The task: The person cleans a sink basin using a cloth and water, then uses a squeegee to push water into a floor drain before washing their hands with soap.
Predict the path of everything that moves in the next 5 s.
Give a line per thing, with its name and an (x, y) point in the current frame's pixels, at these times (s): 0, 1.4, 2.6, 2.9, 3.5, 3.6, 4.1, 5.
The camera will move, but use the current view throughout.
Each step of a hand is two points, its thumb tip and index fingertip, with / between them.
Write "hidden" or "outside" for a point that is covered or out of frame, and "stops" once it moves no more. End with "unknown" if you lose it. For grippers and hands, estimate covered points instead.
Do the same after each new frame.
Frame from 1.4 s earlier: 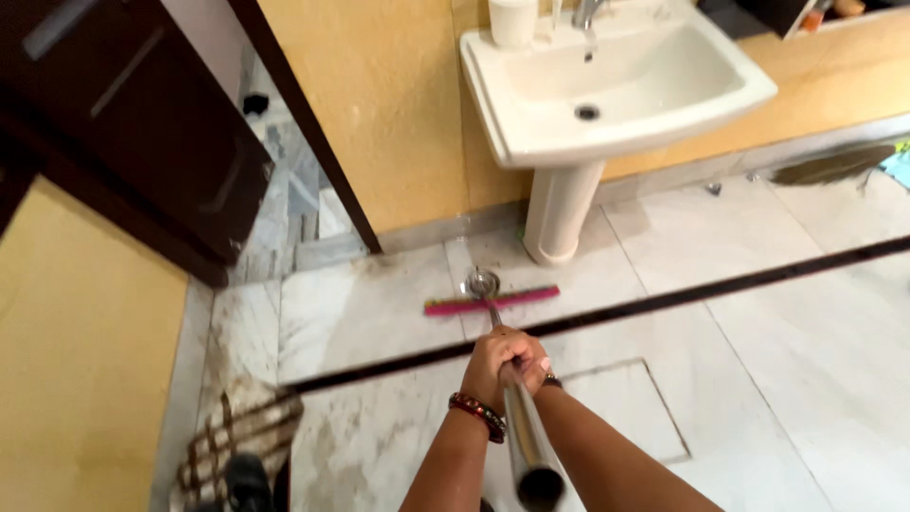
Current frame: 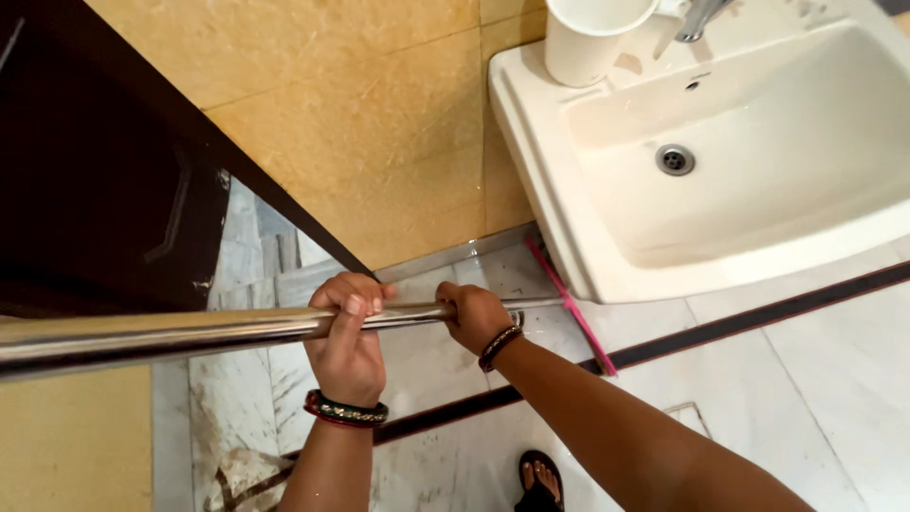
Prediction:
pink floor squeegee with steel pole: (412, 314) (408, 396) (446, 486) (431, 470) (385, 248) (372, 229) (356, 151) (324, 72)
left hand: (358, 297)/(358, 312) (473, 473)/(422, 481) (504, 511)/outside (492, 471)/(450, 501) (396, 167)/(384, 197) (377, 144)/(365, 178) (351, 80)/(350, 109) (409, 154)/(361, 113)
right hand: (444, 314)/(445, 301) (417, 371)/(414, 369) (431, 408)/(431, 403) (423, 401)/(432, 377) (467, 328)/(472, 284) (490, 329)/(492, 289) (524, 281)/(526, 259) (598, 136)/(619, 103)

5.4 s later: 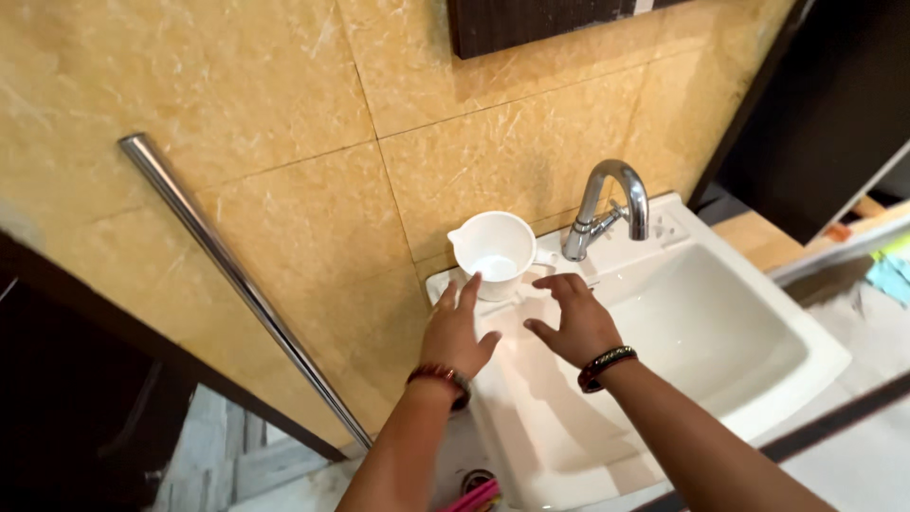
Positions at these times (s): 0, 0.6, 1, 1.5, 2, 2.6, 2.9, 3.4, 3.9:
white plastic mug: (495, 253) (487, 317) outside outside (163, 473) (225, 339) (240, 281) (238, 248) (268, 234)
left hand: (496, 336)/(472, 276) (490, 370)/(474, 359) outside outside outside/(114, 495) (150, 381)/(161, 367) (165, 329)/(175, 318) (166, 275)/(176, 264) (192, 250)/(195, 253)
right hand: (529, 326)/(540, 285) (526, 362)/(519, 328) outside outside (183, 462)/(176, 468) (232, 384)/(234, 363) (247, 335)/(247, 313) (245, 286)/(251, 277) (278, 264)/(284, 262)

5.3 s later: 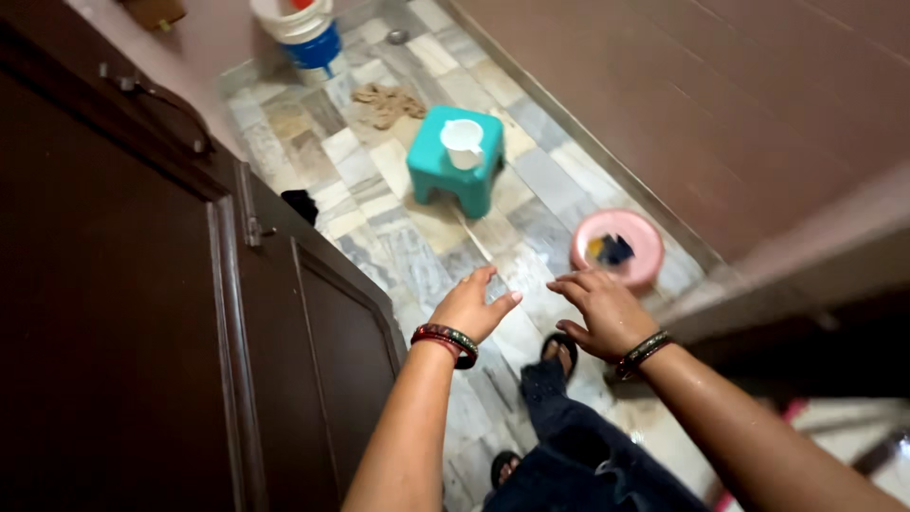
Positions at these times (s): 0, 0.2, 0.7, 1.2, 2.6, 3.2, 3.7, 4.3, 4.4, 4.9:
left hand: (517, 299)/(490, 270) (581, 338)/(554, 297) outside outside outside outside outside outside outside outside
right hand: (562, 328)/(551, 286) (624, 389)/(602, 342) outside outside outside outside outside outside outside outside

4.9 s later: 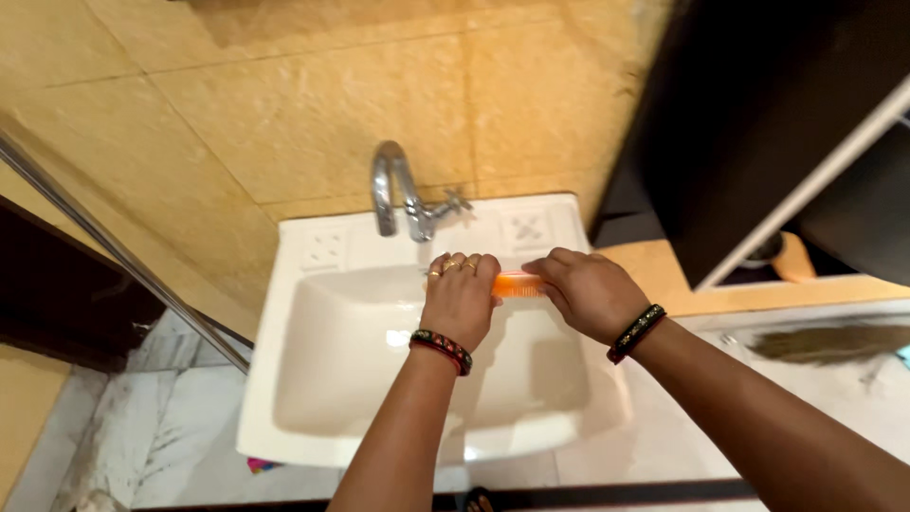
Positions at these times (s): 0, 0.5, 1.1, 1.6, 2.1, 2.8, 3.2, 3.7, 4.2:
orange and pink combs: (518, 284) (426, 170) (419, 214) (420, 204) stops
orange soap bar: (793, 259) (793, 259) (793, 259) (793, 259) (793, 259) (747, 272) (755, 281) (728, 293) (465, 281)
left hand: (500, 296)/(492, 267) (428, 290)/(432, 273) (421, 301)/(422, 285) (433, 289)/(431, 272) (614, 316)/(616, 301) (755, 334)/(739, 285) (744, 324)/(739, 275) (713, 300)/(714, 281) (452, 282)/(451, 279)
right hand: (546, 286)/(532, 264) (471, 164)/(468, 150) (469, 207)/(463, 202) (469, 206)/(466, 191) (661, 274)/(664, 268) (732, 289)/(770, 255) (745, 289)/(782, 276) (727, 301)/(713, 299) (465, 272)/(460, 280)

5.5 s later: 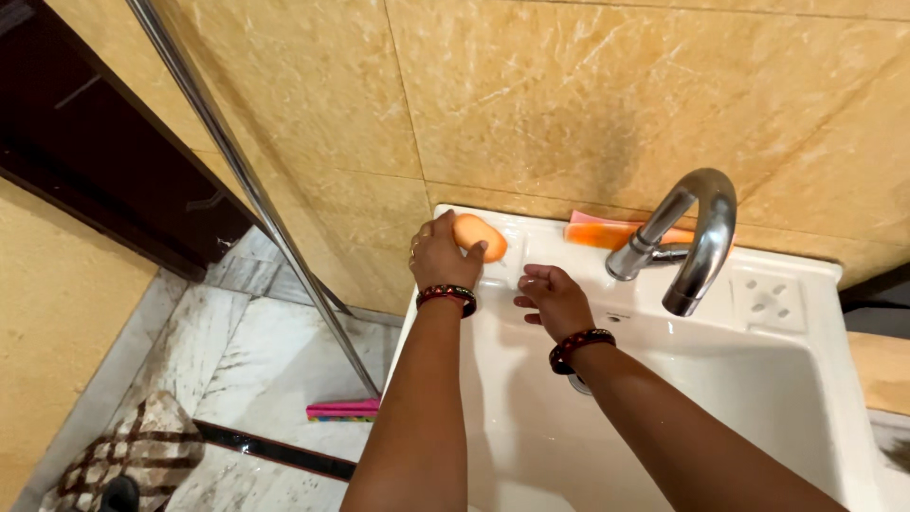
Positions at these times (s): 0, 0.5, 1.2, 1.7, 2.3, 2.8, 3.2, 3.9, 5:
orange soap bar: (479, 236) (477, 244) (481, 274) stops
left hand: (482, 248)/(451, 215) (512, 263)/(498, 233) (591, 334)/(615, 331) (583, 344)/(585, 346) (611, 363)/(582, 349) (600, 359)/(609, 352) (640, 351)/(635, 348) (604, 326)/(618, 329) (566, 313)/(572, 306)
right hand: (525, 282)/(525, 272) (602, 321)/(601, 311) (696, 270)/(705, 244) (600, 345)/(567, 354) (628, 342)/(592, 359) (609, 373)/(595, 363) (600, 393)/(590, 377) (627, 390)/(610, 367) (650, 374)/(656, 364)

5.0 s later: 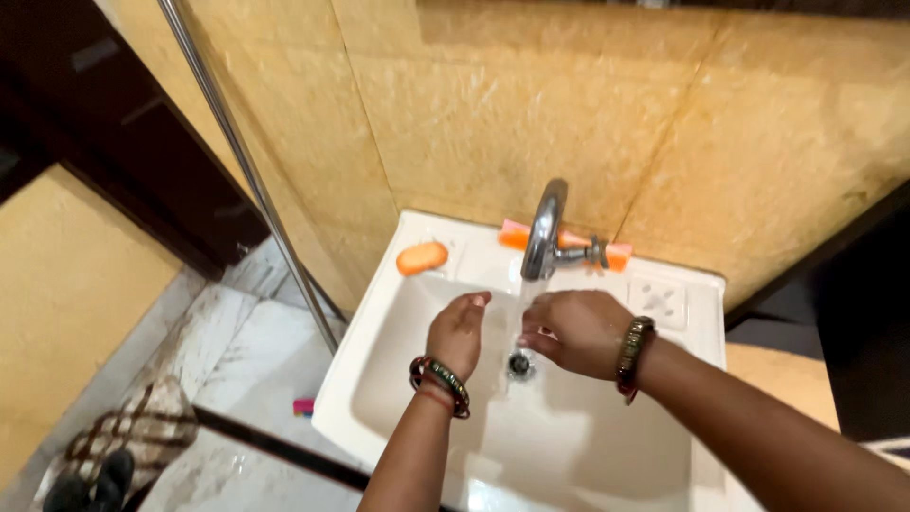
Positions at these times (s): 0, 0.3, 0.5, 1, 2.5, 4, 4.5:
left hand: (479, 297)/(490, 295) (459, 147)/(473, 139) (458, 57)/(463, 57) outside (515, 288)/(532, 294) (579, 256)/(607, 244) (586, 28)/(601, 47)
right hand: (526, 341)/(537, 338) (505, 90)/(460, 51) (510, 43)/(445, 6) (574, 55)/(509, 6) (530, 296)/(516, 306) (602, 245)/(586, 268) (688, 42)/outside

